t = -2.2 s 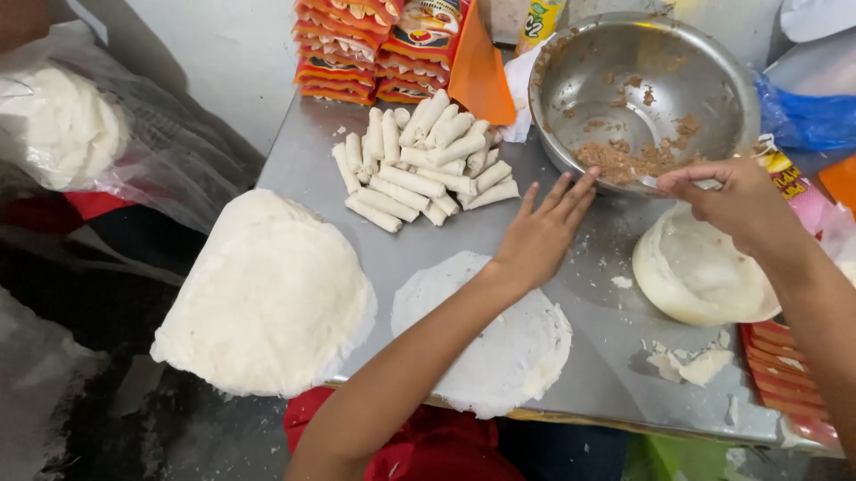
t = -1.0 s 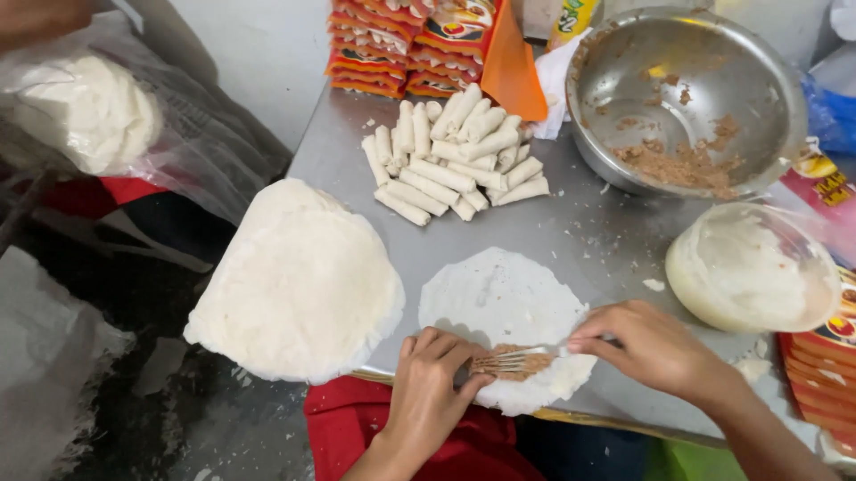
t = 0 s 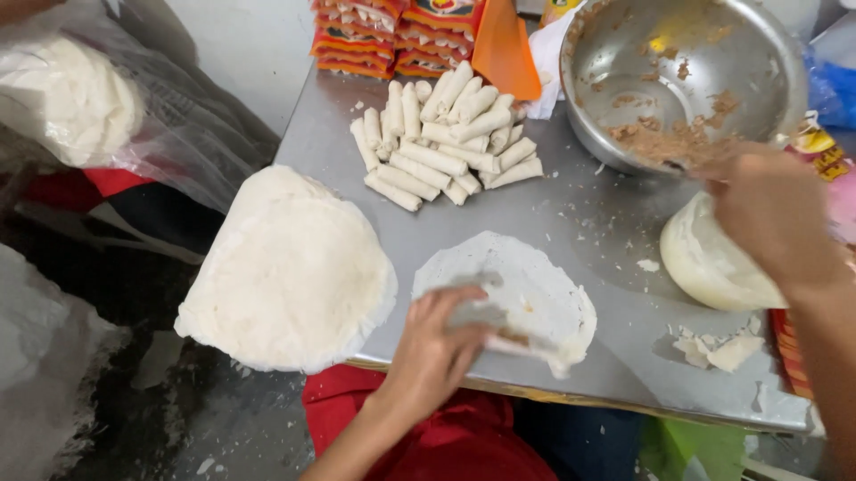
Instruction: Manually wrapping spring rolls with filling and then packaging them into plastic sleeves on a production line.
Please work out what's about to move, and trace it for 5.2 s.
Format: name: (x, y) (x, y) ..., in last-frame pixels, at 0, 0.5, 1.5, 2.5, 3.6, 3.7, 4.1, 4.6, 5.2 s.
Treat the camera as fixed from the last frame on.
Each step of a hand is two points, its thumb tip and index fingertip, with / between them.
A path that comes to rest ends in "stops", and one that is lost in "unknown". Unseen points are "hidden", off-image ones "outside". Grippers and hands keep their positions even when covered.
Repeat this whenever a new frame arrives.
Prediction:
metal fork: (695, 171) (731, 185) stops
spring roll wrapper with filling: (506, 302) (500, 279) (480, 276) (493, 264) (486, 233) (488, 230) (508, 191) (471, 302) (312, 300)
orange plastic sheet: (504, 53) (504, 53) (504, 53) (504, 53) (504, 53) (504, 53) (504, 53) (508, 16) (475, 298)
left hand: (483, 336)/(502, 333) (477, 318)/(496, 290) (448, 332)/(458, 314) (484, 302)/(484, 298) (464, 228)/(460, 231) (458, 215)/(461, 217) (499, 212)/(506, 190) (448, 312)/(458, 304) (299, 312)/(300, 293)
right hand: (710, 176)/(693, 168) (511, 319)/(497, 315) (525, 334)/(478, 330) (501, 303)/(498, 297) (503, 218)/(499, 224) (504, 214)/(499, 220) (529, 187)/(515, 185) (468, 42)/(494, 26) (556, 363)/(514, 330)

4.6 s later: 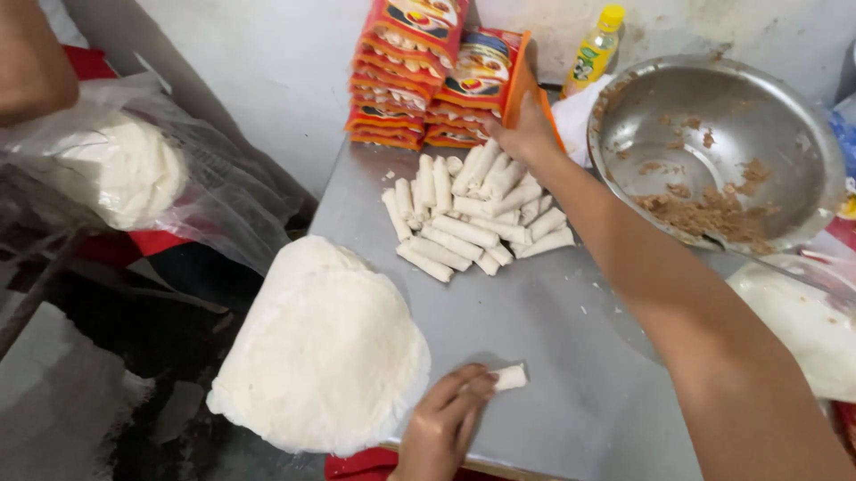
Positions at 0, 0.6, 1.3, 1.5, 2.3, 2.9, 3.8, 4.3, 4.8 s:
spring roll wrapper with filling: (502, 379) (334, 389) (485, 375) (485, 374) (482, 378) (493, 377) (495, 361) (509, 355) (492, 360)
orange plastic sheet: (532, 96) (512, 404) (537, 468) stops
white spring roll: hidden hidden hidden (517, 333) (480, 402) (496, 400) (500, 385) (511, 375) (491, 382)
white spring roll: hidden hidden hidden (508, 322) (515, 330) (511, 427) (516, 407) (514, 397) (492, 402)
white spring roll: hidden hidden hidden (456, 284) (452, 291) (452, 291) (530, 424) (518, 415) (492, 421)
white spring roll: hidden hidden hidden (456, 308) (452, 312) (452, 312) (530, 451) (519, 439) (492, 444)
left hand: (481, 398)/(491, 389) (327, 397)/(329, 377) (466, 374)/(477, 357) (466, 375)/(475, 357) (481, 402)/(479, 356) (508, 432)/(496, 359) (454, 349)/(456, 306) (532, 443)/(518, 351) (504, 443)/(494, 354)
right hand: (493, 119)/(517, 102) (600, 461)/(552, 421) (525, 250)/(483, 235) (555, 324)/(516, 301) (546, 326)/(538, 315) (495, 321)/(486, 320) (553, 376)/(526, 327) (490, 274)/(475, 252) (496, 306)/(495, 261)

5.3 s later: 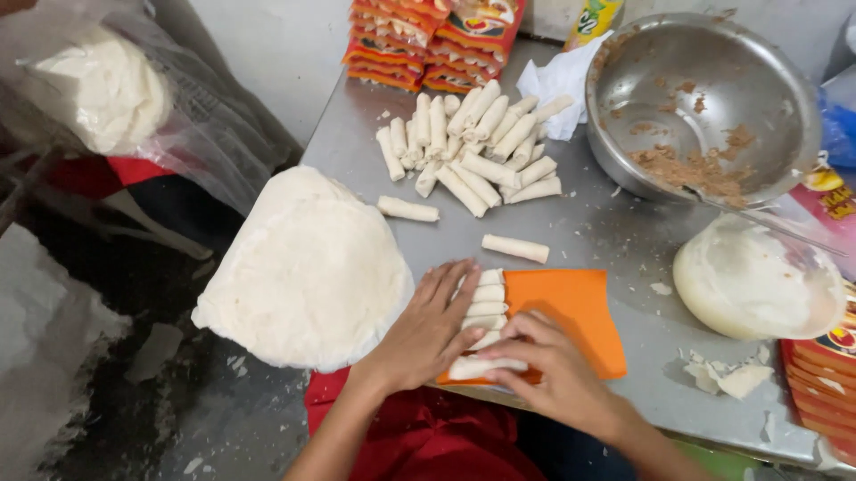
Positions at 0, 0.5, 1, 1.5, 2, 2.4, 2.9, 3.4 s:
spring roll wrapper with filling: (484, 278) (477, 262) (433, 263) stops
white spring roll: (481, 294) (478, 278) hidden hidden hidden hidden hidden (448, 277)
white spring roll: (481, 309) (479, 293) hidden hidden hidden hidden hidden (449, 292)
white spring roll: (481, 323) (479, 308) hidden hidden hidden hidden hidden (451, 307)
white spring roll: (481, 339) (479, 325) hidden hidden hidden hidden hidden (451, 324)
white spring roll: (486, 366) (475, 343) (456, 345) stops
white spring roll: (515, 249) (515, 249) (524, 278) (508, 269) (506, 266) (509, 267) (507, 255) (512, 256)
white spring roll: hidden hidden hidden (490, 195) (515, 293) (515, 282) (512, 273) (517, 272)
white spring roll: (477, 184) (477, 184) (477, 184) (477, 184) (477, 184) (526, 216) (513, 289) (520, 289)
white spring roll: (461, 191) (461, 191) (461, 191) (461, 191) (461, 191) (519, 225) (520, 310) (526, 308)
white spring roll: (408, 208) (408, 208) (408, 208) (408, 208) (408, 208) (408, 208) (408, 208) (429, 213)
white spring roll: hidden hidden hidden (531, 175) (531, 175) (531, 175) (531, 175) (529, 197)
white spring roll: hidden hidden hidden hidden (537, 189) (537, 189) (537, 189) (527, 212)
left hand: (485, 329)/(481, 269) (471, 280)/(467, 252) (478, 291)/(480, 270) (470, 281)/(483, 262) (492, 303)/(494, 283) (491, 295)/(486, 284) (490, 277)/(490, 275) (412, 220)/(424, 208)
right hand: (485, 374)/(478, 357) (508, 260)/(490, 241) (516, 287)/(512, 273) (496, 210)/(496, 193) (512, 238)/(512, 244) (524, 249)/(516, 202) (527, 286)/(512, 241) (536, 204)/(536, 191)

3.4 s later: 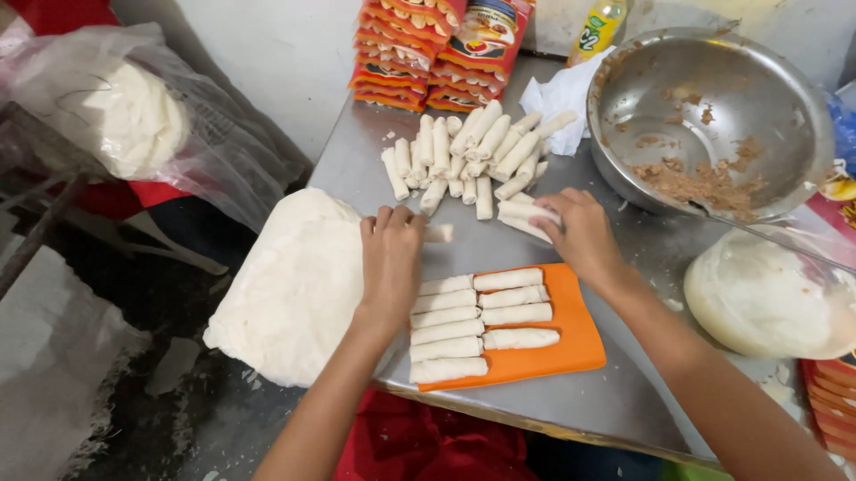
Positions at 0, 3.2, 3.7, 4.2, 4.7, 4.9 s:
orange plastic sheet: (508, 327) (508, 327) (509, 331) (519, 394) (559, 407) (554, 428)
red printed plastic sleeve: hidden (608, 371) (299, 194) (382, 171) (428, 229) (415, 231)
white spring roll: (527, 226) (530, 253) stops
left hand: (411, 238)/(423, 225) (616, 412)/(585, 371) (194, 222)/(228, 211) (367, 255)/(399, 238) (425, 305)/(465, 281) (398, 293)/(434, 252)
right hand: (536, 217)/(536, 205) (619, 372)/(637, 361) (487, 362)/(451, 258) (498, 392)/(476, 281) (536, 393)/(541, 280) (536, 409)/(537, 291)

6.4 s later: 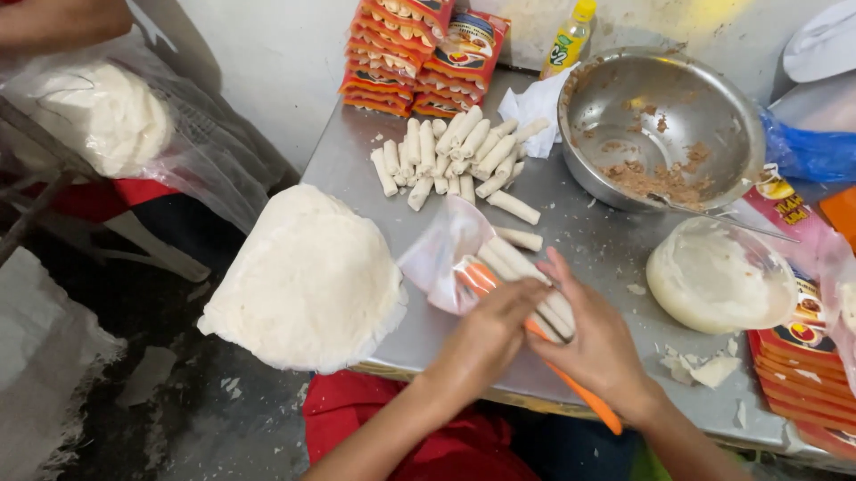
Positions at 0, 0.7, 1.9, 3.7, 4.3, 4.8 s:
orange plastic sheet: (538, 334) (540, 371) (552, 366) hidden (508, 337) (489, 364)
red printed plastic sleeve: (452, 257) (445, 272) (511, 279) (459, 275) (482, 270) (467, 326)
left hand: (520, 322)/(546, 288) (482, 290)/(479, 268) (489, 283)/(511, 282) (479, 334)/(478, 270) (473, 311)/(496, 286) (506, 370)/(511, 357)
right hand: (524, 341)/(550, 251) (520, 375)/(550, 271) (524, 376)/(559, 280) unknown

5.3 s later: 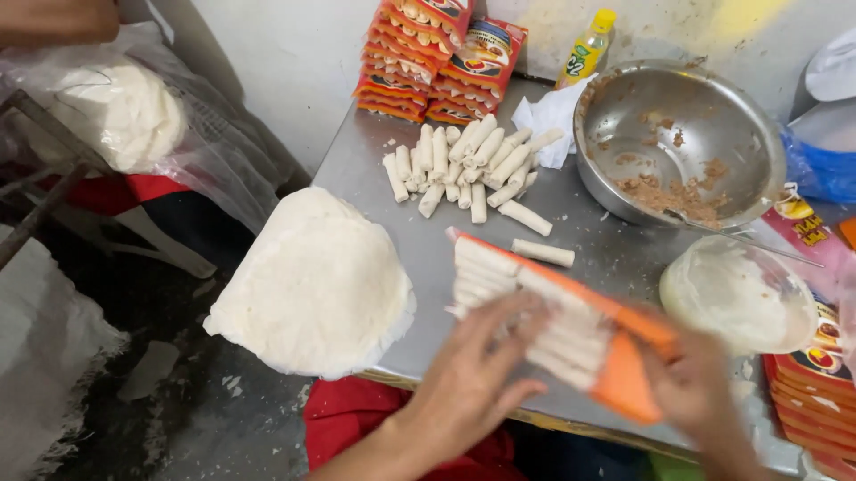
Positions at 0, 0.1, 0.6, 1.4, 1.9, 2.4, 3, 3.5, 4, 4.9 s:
orange plastic sheet: (575, 327) (613, 315) (708, 97) (511, 341) stops
red printed plastic sleeve: (528, 307) (540, 301) (449, 296) (359, 170) (361, 155) (360, 150) (364, 154) (358, 148) (361, 147) (370, 161)
left hand: (559, 390)/(552, 318) (551, 376)/(521, 256) (453, 272)/(463, 251) (378, 193)/(373, 166) (370, 174)/(372, 133) (385, 199)/(371, 146) (380, 195)/(369, 150) (376, 197)/(368, 150) (374, 192)/(368, 151) (396, 189)/(373, 141)
right hand: (637, 359)/(610, 320) (671, 323)/(609, 282) (597, 230)/(593, 201) (392, 132)/(390, 132) (413, 209)/(421, 206) (389, 205)/(381, 139) (408, 194)/(412, 149) (370, 186)/(398, 134) (373, 175)/(400, 137) (398, 202)/(400, 140)

